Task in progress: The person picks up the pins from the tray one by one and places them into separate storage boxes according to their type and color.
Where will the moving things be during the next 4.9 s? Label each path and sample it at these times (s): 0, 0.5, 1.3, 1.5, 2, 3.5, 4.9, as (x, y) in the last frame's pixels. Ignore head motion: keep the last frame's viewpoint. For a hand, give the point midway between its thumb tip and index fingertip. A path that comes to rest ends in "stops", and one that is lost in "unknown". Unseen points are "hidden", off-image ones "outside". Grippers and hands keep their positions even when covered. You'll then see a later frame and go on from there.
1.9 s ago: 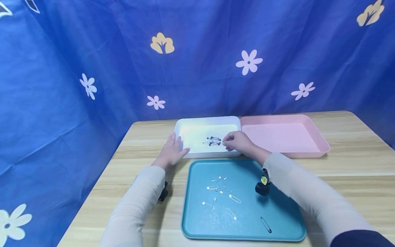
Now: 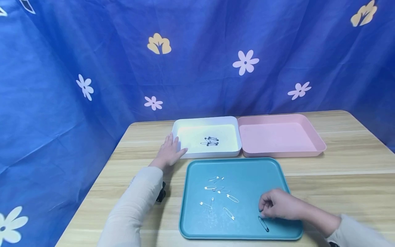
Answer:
large black safety pin: (264, 224) (263, 224) (261, 222) (259, 215) (244, 189) (218, 137) (215, 137)
right hand: (252, 216) (250, 222) (253, 220) (249, 215) (235, 191) (206, 135) (207, 136)

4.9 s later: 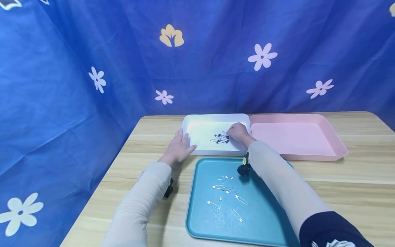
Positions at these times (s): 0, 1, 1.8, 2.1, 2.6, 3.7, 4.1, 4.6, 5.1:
silver safety pin: (222, 178) (222, 178) (222, 178) (222, 178) (222, 178) (222, 178) (223, 178) (225, 174) (242, 159)
right hand: (218, 134) (237, 134) (279, 139) (296, 138) (315, 139) stops

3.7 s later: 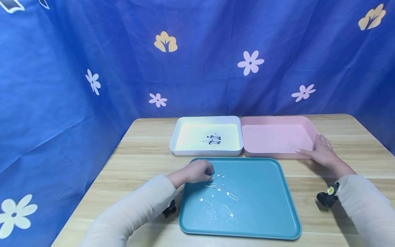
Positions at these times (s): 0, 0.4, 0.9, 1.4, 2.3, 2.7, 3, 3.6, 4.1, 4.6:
silver safety pin: (215, 177) (215, 176) (216, 172) (233, 157) (258, 141) (268, 140) (270, 142) stops
left hand: (203, 177) (203, 177) (204, 174) (220, 157) (246, 141) (255, 141) (257, 143) (256, 145) (255, 141) (252, 141)

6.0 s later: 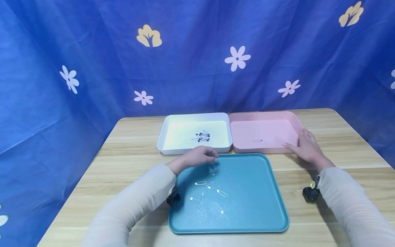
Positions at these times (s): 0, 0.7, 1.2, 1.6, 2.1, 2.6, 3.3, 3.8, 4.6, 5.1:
silver safety pin: (201, 183) (201, 183) (202, 182) (202, 182) (205, 173) (220, 157) (243, 142) (254, 136) (258, 138) (258, 138)
left hand: (207, 161) (191, 180) (188, 184) (187, 184) (189, 175) (206, 157) (230, 141) (241, 138) (246, 137) (245, 138)

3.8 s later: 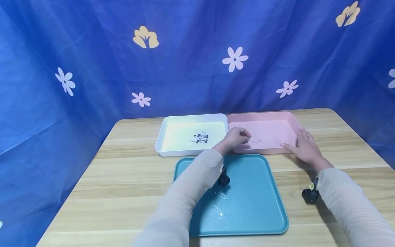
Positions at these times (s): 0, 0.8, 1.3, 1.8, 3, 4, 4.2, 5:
left hand: (240, 139) (245, 138) (244, 139) (243, 137) (230, 144) (208, 161) (205, 165) (198, 178)

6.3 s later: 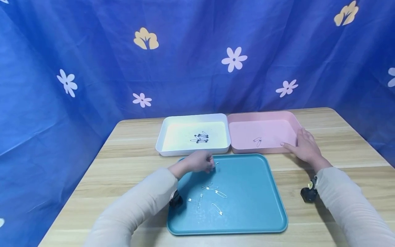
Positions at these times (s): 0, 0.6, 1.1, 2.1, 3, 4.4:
silver safety pin: (215, 164) (231, 150) (243, 141) (257, 135) (254, 138) (253, 138)
left hand: (202, 167) (219, 152) (231, 143) (244, 136) (240, 136) (222, 138)

